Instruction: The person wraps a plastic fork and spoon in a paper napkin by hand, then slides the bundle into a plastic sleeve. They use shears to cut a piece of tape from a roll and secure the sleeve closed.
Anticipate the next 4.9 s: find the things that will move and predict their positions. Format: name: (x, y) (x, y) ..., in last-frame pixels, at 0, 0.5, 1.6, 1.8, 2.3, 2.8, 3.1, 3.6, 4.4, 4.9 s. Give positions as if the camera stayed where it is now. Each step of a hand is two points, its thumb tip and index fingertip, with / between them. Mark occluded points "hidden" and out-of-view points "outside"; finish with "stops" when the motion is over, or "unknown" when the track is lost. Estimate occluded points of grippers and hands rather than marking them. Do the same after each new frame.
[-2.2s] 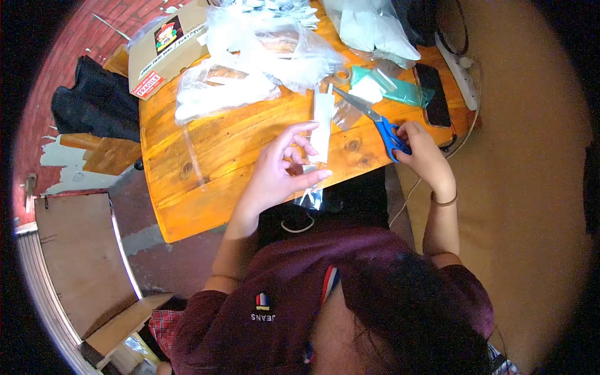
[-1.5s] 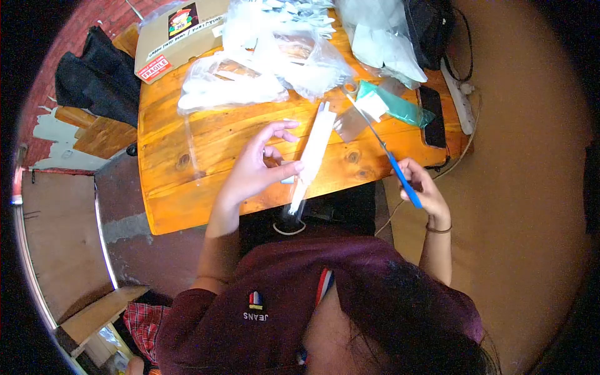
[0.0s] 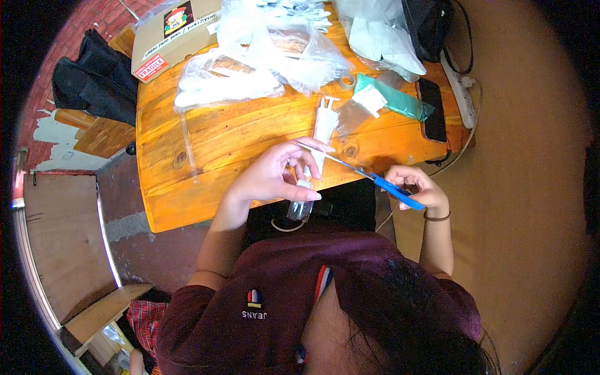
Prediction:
blue-handled scissors: (373, 176) (369, 174) (381, 121) stops
small roll of clear tape: (303, 185) (299, 183) (253, 149) stops
napkin-wrapped cutlery in clear sleeve: (321, 139) (321, 139) (321, 139) (321, 139) (324, 160) (330, 158) (327, 152) (339, 145) (335, 146) (334, 144)
left hand: (314, 198)/(323, 162) (310, 194)/(317, 134) (279, 155)/(265, 115) (280, 176)/(274, 140) (302, 209)/(306, 183) (288, 211)/(306, 174) (298, 194)/(309, 183) (307, 190)/(314, 177) (310, 184)/(313, 181) (311, 175)/(319, 170)
right hand: (398, 210)/(388, 190) (392, 206)/(385, 187) (401, 154)/(403, 134) (403, 152)/(408, 133) (323, 187)/(324, 166) (333, 183)/(333, 170) (329, 196)/(328, 170) (323, 187)/(335, 165) (328, 187)/(346, 166) (328, 182)/(351, 155)

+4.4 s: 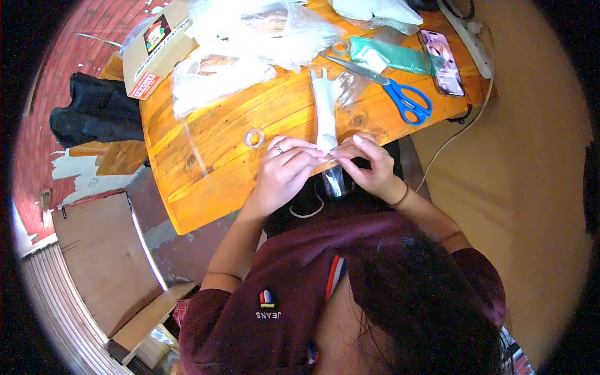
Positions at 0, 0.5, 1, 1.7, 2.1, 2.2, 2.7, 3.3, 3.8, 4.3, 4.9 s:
napkin-wrapped cutlery in clear sleeve: (325, 120) (324, 117) (326, 111) (324, 103) (323, 103) (324, 109) (324, 113) (324, 108) (322, 106) (317, 102) (310, 126)
left hand: (317, 163)/(318, 160) (316, 154)/(323, 147) (317, 142)/(315, 141) (322, 140)/(316, 133) (327, 146)/(322, 138) (319, 145)/(316, 139) (318, 144)/(320, 141) (315, 139)/(319, 137) (317, 137)/(314, 136) (305, 118)/(299, 116) (322, 96)/(313, 71)
right hand: (338, 163)/(349, 138) (336, 158)/(353, 126) (330, 147)/(351, 105) (336, 141)/(361, 97) (337, 147)/(356, 105) (340, 150)/(359, 111) (339, 148)/(362, 115) (341, 146)/(359, 115) (334, 144)/(353, 100) (324, 143)/(357, 75) (337, 18)/outside

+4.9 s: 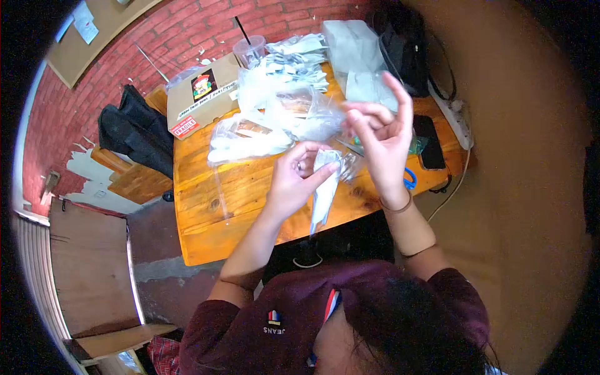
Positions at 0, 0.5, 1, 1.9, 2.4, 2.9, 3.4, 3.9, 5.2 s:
napkin-wrapped cutlery in clear sleeve: (324, 186) (323, 193) (321, 195) (328, 185) (328, 200) (327, 192) (326, 180) (327, 191) (329, 182)
left hand: (333, 167)/(329, 149) (332, 177)/(329, 162) (335, 178)/(334, 171) (331, 168)/(324, 150) (311, 125)/(312, 119) (321, 171)/(321, 158) (316, 208)/(322, 205) (325, 224)/(325, 217) (322, 195)/(321, 196)
right hand: (349, 118)/(385, 77) (337, 142)/(369, 86) (356, 123)/(382, 81) (333, 165)/(354, 117) (330, 173)/(351, 123) (329, 169)/(368, 111) (334, 209)/(341, 193) (338, 219)/(348, 191) (336, 196)/(353, 163)

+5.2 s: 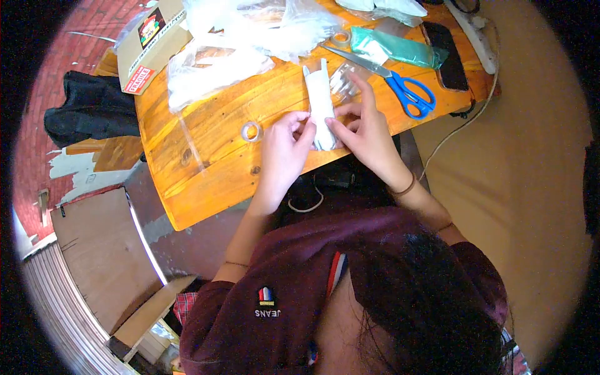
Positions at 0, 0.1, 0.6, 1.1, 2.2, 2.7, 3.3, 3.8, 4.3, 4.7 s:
napkin-wrapped cutlery in clear sleeve: (321, 105) (321, 102) (314, 102) (309, 104) (311, 111) (315, 113) (324, 122) (332, 126) stops
left hand: (313, 122)/(312, 124) (312, 121)/(313, 124) (318, 126)/(316, 115) (313, 131)/(317, 121) (316, 140)/(319, 127) (319, 146)/(321, 128) (326, 155)/(329, 141) (329, 164)/(333, 147) stops
right hand: (331, 123)/(352, 78) (333, 123)/(353, 76) (332, 129)/(358, 76) (333, 124)/(359, 74) (328, 121)/(329, 111) (324, 123)/(326, 112) (335, 113)/(332, 85) (340, 113)/(344, 72) unknown

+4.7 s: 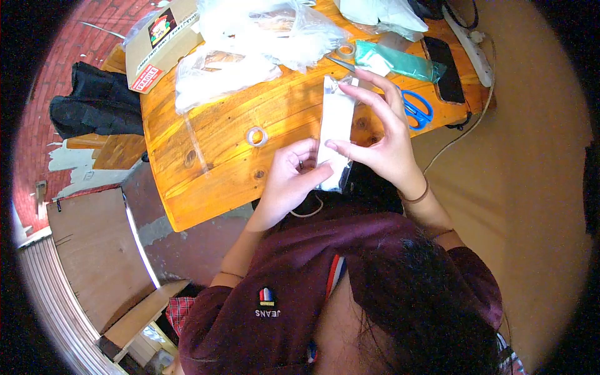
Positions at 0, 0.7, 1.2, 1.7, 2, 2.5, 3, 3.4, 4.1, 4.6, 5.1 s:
napkin-wrapped cutlery in clear sleeve: (336, 132) (337, 132) (338, 131) (338, 130) (339, 133) outside outside outside hidden hidden hidden
left hand: (330, 167)/(335, 151) (331, 167)/(335, 152) (331, 166)/(335, 150) (332, 167)/(335, 154) (328, 170)/(331, 157) (215, 22)/(211, 12) outside outside (196, 122)/(201, 114) (212, 129)/(216, 121) (209, 128)/(214, 120)
right hand: (338, 144)/(344, 90) (339, 142)/(346, 92) (339, 141)/(347, 91) (339, 140)/(346, 91) (353, 119)/(363, 83) (348, 121)/(345, 108) (351, 118)/(350, 113) (351, 118)/(349, 112) (400, 54)/(401, 42) (433, 21)/(434, 16) (434, 14)/(438, 16)

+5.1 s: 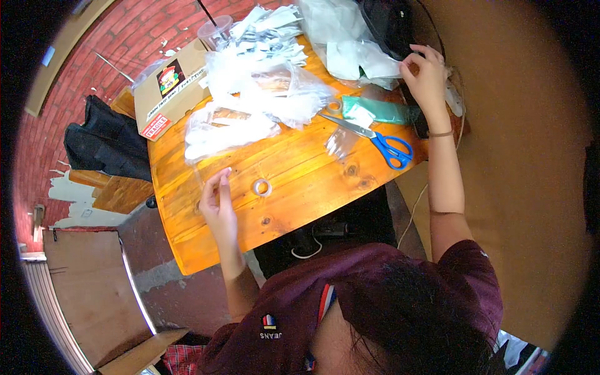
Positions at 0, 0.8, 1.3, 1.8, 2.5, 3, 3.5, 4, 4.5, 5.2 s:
white paper napkin: (379, 64) (410, 93) (315, 160) (246, 177) (252, 178) (254, 175) (267, 172) (281, 175) (262, 180) (249, 185)
white plastic spoon: hidden hidden hidden hidden hidden hidden (302, 90) (290, 160) (266, 173) (265, 190)
left hand: (223, 178)/(227, 171) (249, 174)/(255, 167) (279, 177)/(291, 153) (242, 187)/(231, 174) (250, 199)/(255, 192) (254, 187)/(232, 171) (269, 179)/(267, 163) (274, 174)/(285, 163) (269, 177)/(263, 165) (264, 193)/(247, 177)
right hand: (404, 64)/(408, 65) (431, 79)/(428, 81) (339, 146)/(339, 145) (223, 117)/(218, 115) (219, 122)/(211, 115) (215, 95)/(205, 90) (335, 138)/(334, 132) (323, 208)/(318, 205) (295, 150)/(290, 140) (274, 89)/(270, 85)

